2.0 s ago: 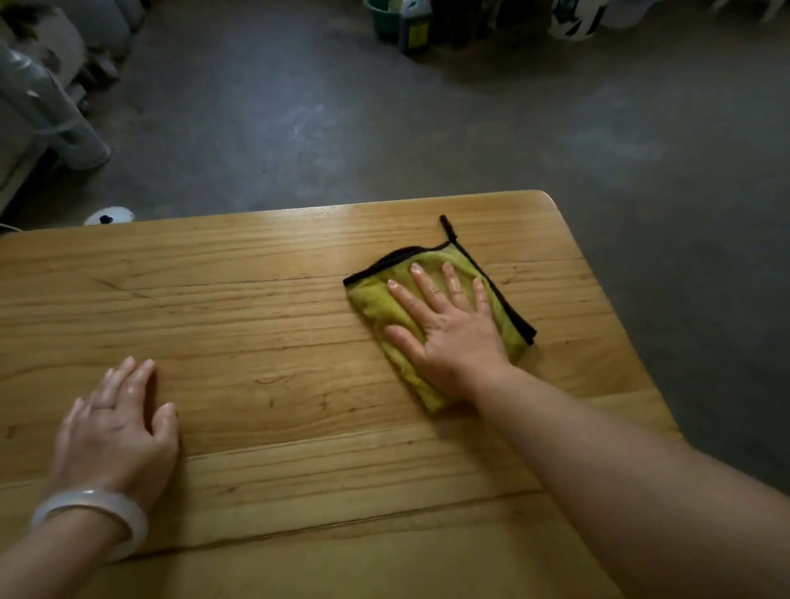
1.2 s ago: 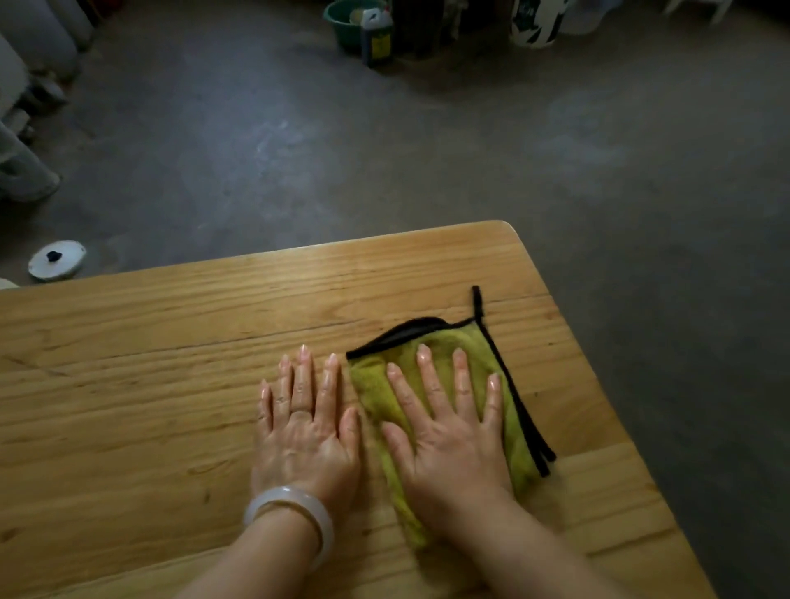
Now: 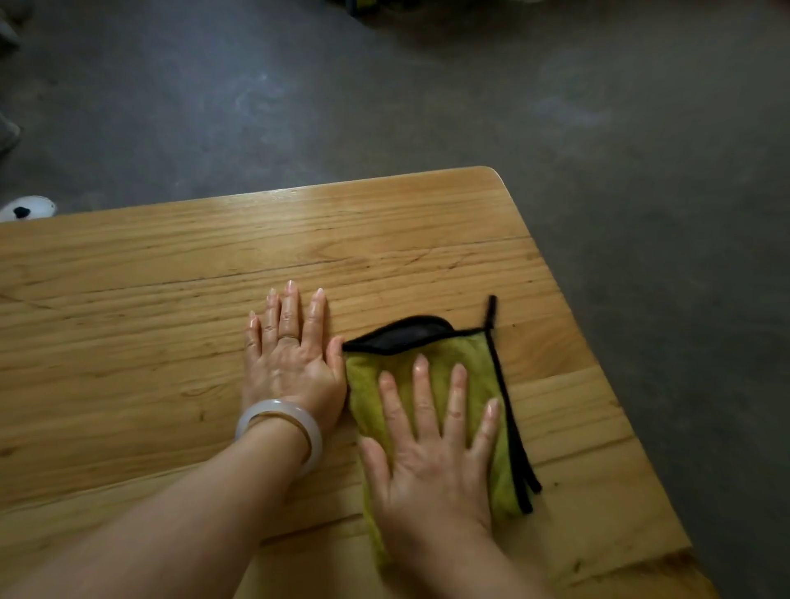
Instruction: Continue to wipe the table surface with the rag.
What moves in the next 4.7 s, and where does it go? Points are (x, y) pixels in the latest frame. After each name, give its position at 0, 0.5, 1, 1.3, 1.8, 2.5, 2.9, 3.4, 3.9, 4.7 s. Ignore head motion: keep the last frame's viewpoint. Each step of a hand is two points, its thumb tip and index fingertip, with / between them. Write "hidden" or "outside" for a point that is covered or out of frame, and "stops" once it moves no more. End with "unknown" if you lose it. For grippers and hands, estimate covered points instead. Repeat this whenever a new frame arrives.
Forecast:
yellow rag with black trim: (434, 426) (530, 349) (487, 510) (479, 523) outside outside outside (384, 559) (249, 449) (466, 464)
left hand: (333, 331)/(312, 281) (333, 332)/(313, 283) (358, 434)/(348, 353) outside/(438, 597) (427, 598)/(403, 581) outside outside (361, 566)/(353, 498) (227, 455)/(175, 397) (293, 563)/(317, 501)
right hand: (362, 439)/(385, 388) (474, 338)/(498, 290) (416, 495)/(458, 427) outside/(459, 543) (484, 551)/(465, 580) outside/(466, 523) outside (386, 512)/(396, 459) (208, 423)/(225, 360) (406, 454)/(460, 364)

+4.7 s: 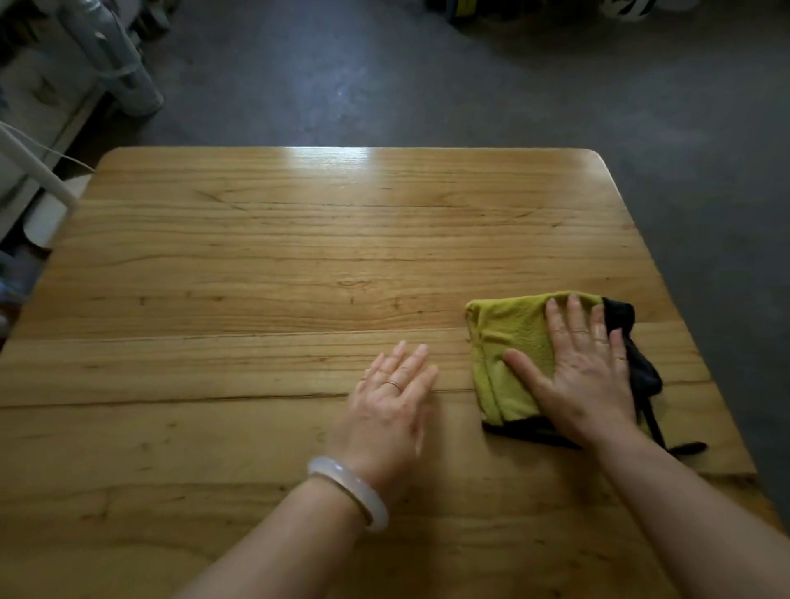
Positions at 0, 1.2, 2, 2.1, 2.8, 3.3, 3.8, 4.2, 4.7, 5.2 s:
yellow rag with black trim: (558, 368) (574, 578) outside outside (459, 477) (666, 594) (423, 461) (224, 412) (265, 374) (251, 342)
left hand: (421, 405)/(434, 374) (303, 389)/(299, 346) outside/(665, 596) outside (395, 539)/(406, 474) outside/(622, 528) (347, 456)/(377, 396) (125, 449)/(156, 376) (101, 439)/(81, 381) (99, 454)/(112, 402)
right hand: (513, 347)/(557, 296) (502, 548)/(537, 485) (648, 586)/(672, 540) (607, 595)/(635, 547) (415, 491)/(413, 419) (602, 573)/(628, 489) (365, 443)/(404, 369) (159, 412)/(185, 345) (218, 378)/(227, 319) (189, 329)/(244, 281)

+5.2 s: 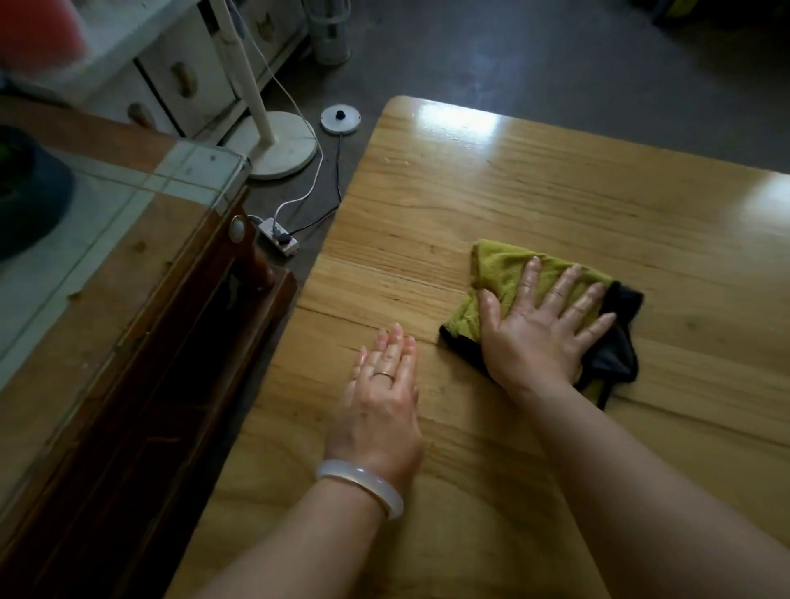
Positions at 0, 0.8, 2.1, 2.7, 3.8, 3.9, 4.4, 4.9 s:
yellow rag with black trim: (541, 319) (401, 330) outside (310, 461) (451, 588) (508, 529) outside (544, 422)
left hand: (412, 383)/(408, 336) (390, 498)/(414, 449) outside/(268, 557) (230, 482)/(262, 402) (406, 592)/(406, 501) (403, 534)/(397, 451) (374, 516)/(394, 444) (393, 514)/(392, 445)
right hand: (488, 289)/(539, 256) (368, 348)/(348, 301) outside/(243, 554) (214, 506)/(246, 403) outside/(400, 508) (454, 552)/(468, 444) outside (490, 422)/(517, 357)

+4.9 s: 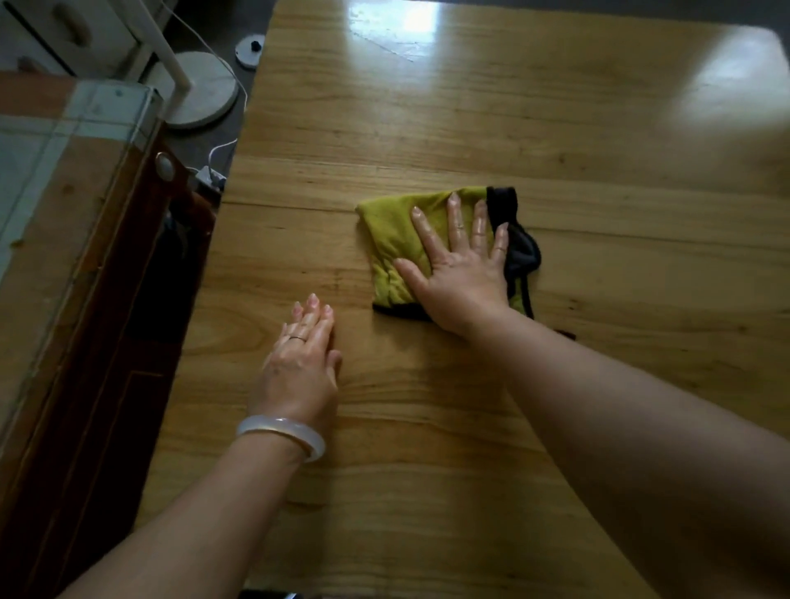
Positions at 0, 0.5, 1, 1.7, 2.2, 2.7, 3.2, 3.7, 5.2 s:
yellow rag with black trim: (444, 253) (524, 455) (567, 404) (670, 479) (496, 517) (713, 560) (760, 545) outside (757, 408)
left hand: (332, 341)/(323, 292) (334, 346)/(322, 297) (473, 436)/(489, 395) (594, 459)/(637, 420) (440, 556)/(450, 503) (645, 576)/(646, 540) (702, 459)/(703, 442) (679, 450)/(685, 438) (684, 440)/(682, 431)
right hand: (399, 260)/(418, 208) (497, 496)/(482, 417) (510, 389)/(549, 338) (613, 456)/(642, 406) (445, 527)/(463, 456) (644, 568)/(659, 491) (706, 513)/(758, 499) outside (716, 429)/(717, 366)

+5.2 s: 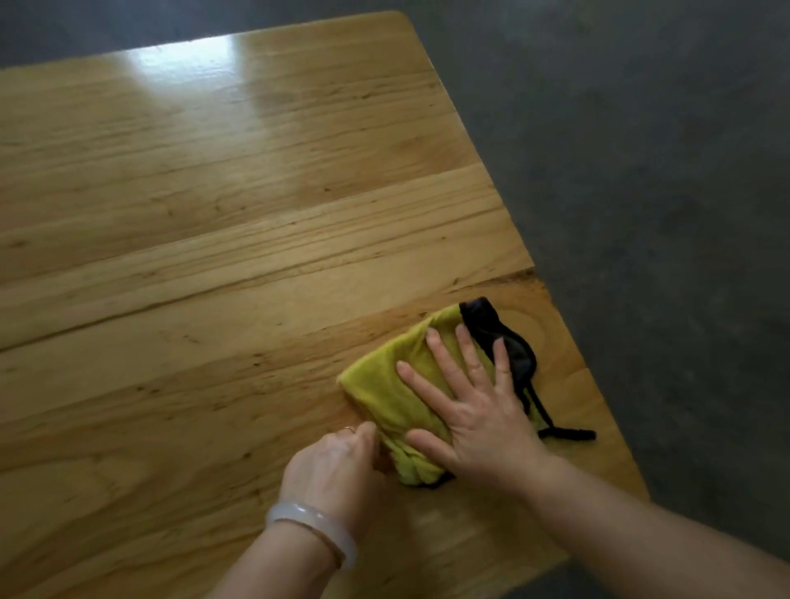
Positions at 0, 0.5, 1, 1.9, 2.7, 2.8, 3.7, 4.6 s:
yellow rag with black trim: (438, 389) (402, 327) (359, 438) (367, 411) (254, 435) (249, 452) (276, 410) (411, 260)
left hand: (378, 453)/(377, 444) (221, 402)/(200, 399) (221, 401)/(202, 394) (277, 391)/(276, 399) (176, 510)/(264, 372) (159, 535)/(234, 367) (203, 399)/(175, 367) (219, 342)/(245, 290)
right hand: (407, 426)/(405, 360) (345, 330)/(378, 271) (341, 486)/(324, 413) (387, 308)/(376, 322) (336, 428)/(311, 330) (324, 454)/(286, 352) (328, 329)/(358, 294) (392, 255)/(393, 216)

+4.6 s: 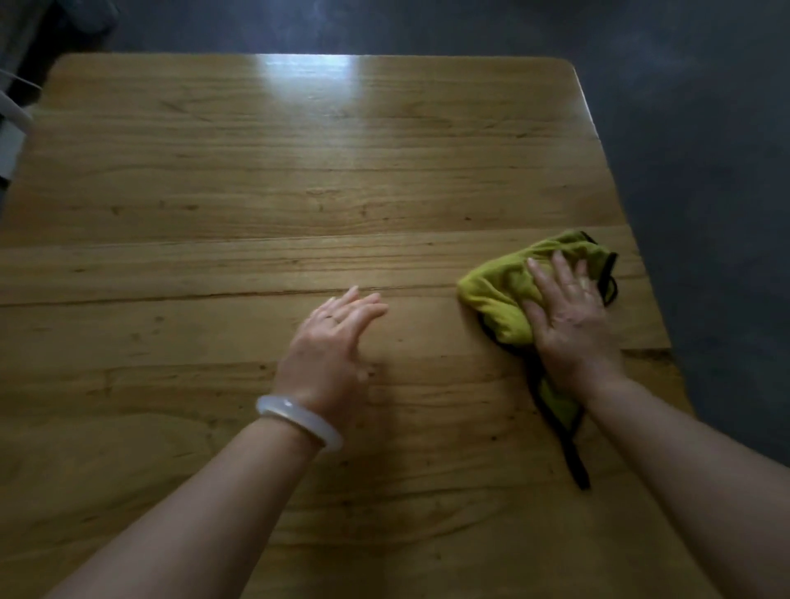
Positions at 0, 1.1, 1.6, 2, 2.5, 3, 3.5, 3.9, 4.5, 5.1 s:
yellow rag with black trim: (541, 309) (524, 283) (410, 237) (547, 168) (614, 314) (667, 499) outside outside (199, 535) (397, 437)
left hand: (349, 345)/(385, 301) (318, 304)/(333, 256) (338, 240)/(350, 200) (337, 247)/(350, 200) (338, 247)/(351, 204) (341, 363)/(373, 316) (254, 480)/(298, 427) (191, 544)/(235, 472) outside/(169, 570) (357, 476)/(390, 418)
right hand: (525, 300)/(530, 260) (480, 287)/(496, 248) (377, 276)/(370, 238) (505, 166)/(526, 136) (587, 300)/(616, 277) (640, 481)/(681, 457) (584, 576)/(641, 569) (396, 597)/(458, 573) (159, 594)/(184, 528) (354, 489)/(394, 421)

